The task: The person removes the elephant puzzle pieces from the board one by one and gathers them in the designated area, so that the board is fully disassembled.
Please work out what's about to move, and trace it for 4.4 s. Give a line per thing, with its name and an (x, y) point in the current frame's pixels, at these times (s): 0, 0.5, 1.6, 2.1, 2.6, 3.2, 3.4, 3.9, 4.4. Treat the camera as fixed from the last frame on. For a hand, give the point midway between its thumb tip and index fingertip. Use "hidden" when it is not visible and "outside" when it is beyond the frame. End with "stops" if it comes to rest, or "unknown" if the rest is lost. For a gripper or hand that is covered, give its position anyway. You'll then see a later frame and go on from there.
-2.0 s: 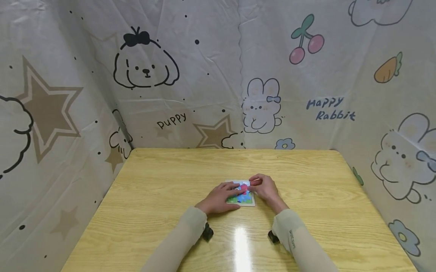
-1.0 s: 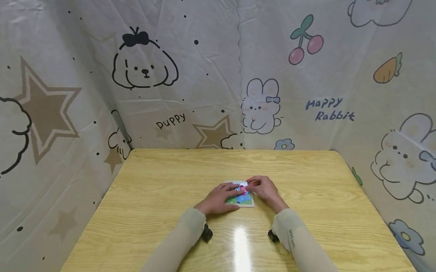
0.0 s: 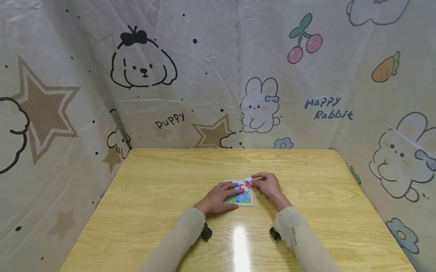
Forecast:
white and pink puzzle corner piece: (248, 182) (258, 174) (272, 174) stops
right hand: (250, 178) (260, 171) (274, 171) (273, 172) (274, 172) (269, 171) (260, 174) (247, 188) (247, 189)

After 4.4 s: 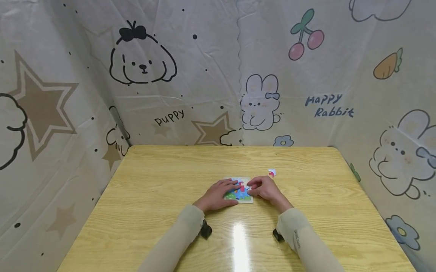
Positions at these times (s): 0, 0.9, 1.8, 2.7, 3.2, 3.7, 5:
pink and blue puzzle piece: (245, 189) (245, 189) (245, 188) (245, 187) (244, 186) (248, 185) (279, 170)
right hand: (247, 187) (246, 187) (247, 187) (246, 187) (247, 186) (251, 183) (280, 169)

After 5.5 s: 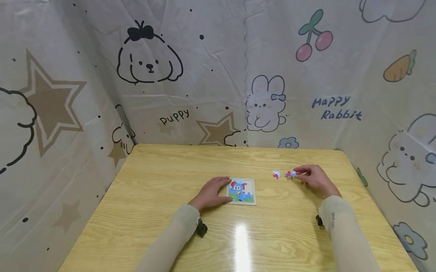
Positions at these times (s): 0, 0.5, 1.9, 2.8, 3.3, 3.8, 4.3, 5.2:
right hand: (292, 172) (292, 174) (293, 174) (273, 178) (257, 189) (251, 196) stops

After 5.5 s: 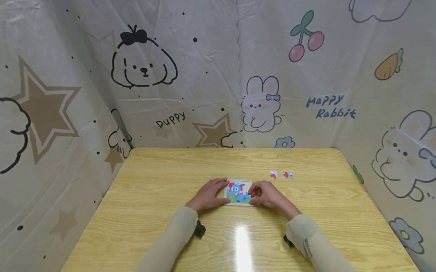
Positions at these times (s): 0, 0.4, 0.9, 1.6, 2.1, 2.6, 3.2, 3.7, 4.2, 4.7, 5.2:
blue and green puzzle corner piece: (247, 199) (247, 198) (248, 197) (254, 193) (266, 185) (282, 177) (300, 173) stops
right hand: (249, 197) (248, 198) (249, 196) (255, 191) (266, 183) (283, 176) (301, 173) stops

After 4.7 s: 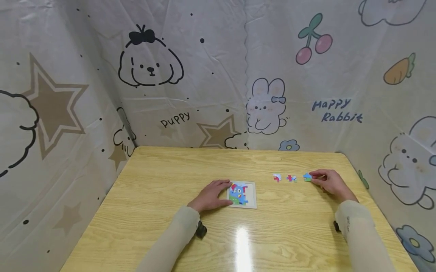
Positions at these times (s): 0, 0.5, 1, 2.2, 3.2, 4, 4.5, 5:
right hand: (307, 176) (308, 176) (301, 171) (250, 182) (246, 185) (246, 184) (247, 184) (253, 184)

